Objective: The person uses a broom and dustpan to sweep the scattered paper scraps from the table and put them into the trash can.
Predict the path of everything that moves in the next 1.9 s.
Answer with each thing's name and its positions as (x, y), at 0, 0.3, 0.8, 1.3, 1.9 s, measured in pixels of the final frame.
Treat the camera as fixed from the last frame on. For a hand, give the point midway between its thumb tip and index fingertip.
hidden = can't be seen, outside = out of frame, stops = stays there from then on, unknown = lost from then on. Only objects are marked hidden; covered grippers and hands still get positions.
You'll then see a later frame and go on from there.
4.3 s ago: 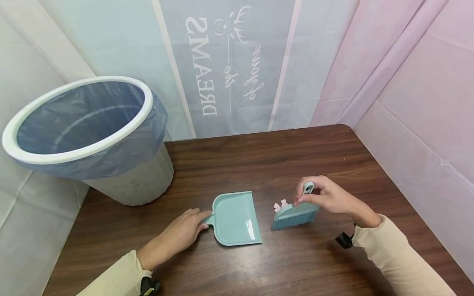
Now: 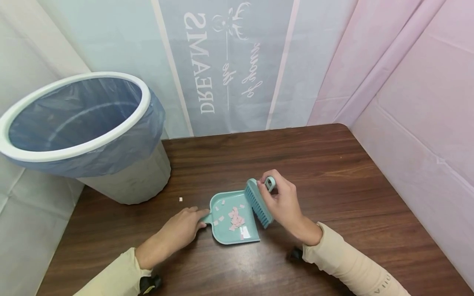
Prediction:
teal hand brush: (260, 200) (269, 198) (291, 198) stops
right hand: (264, 182) (273, 180) (298, 179) (302, 180) (302, 180)

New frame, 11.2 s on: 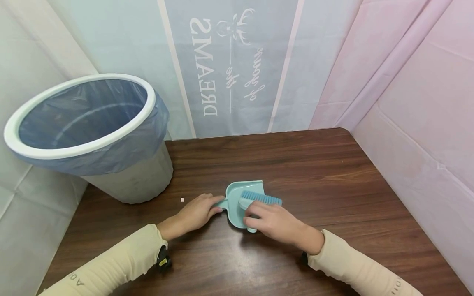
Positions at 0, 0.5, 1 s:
right hand: (251, 225) (246, 243) unknown

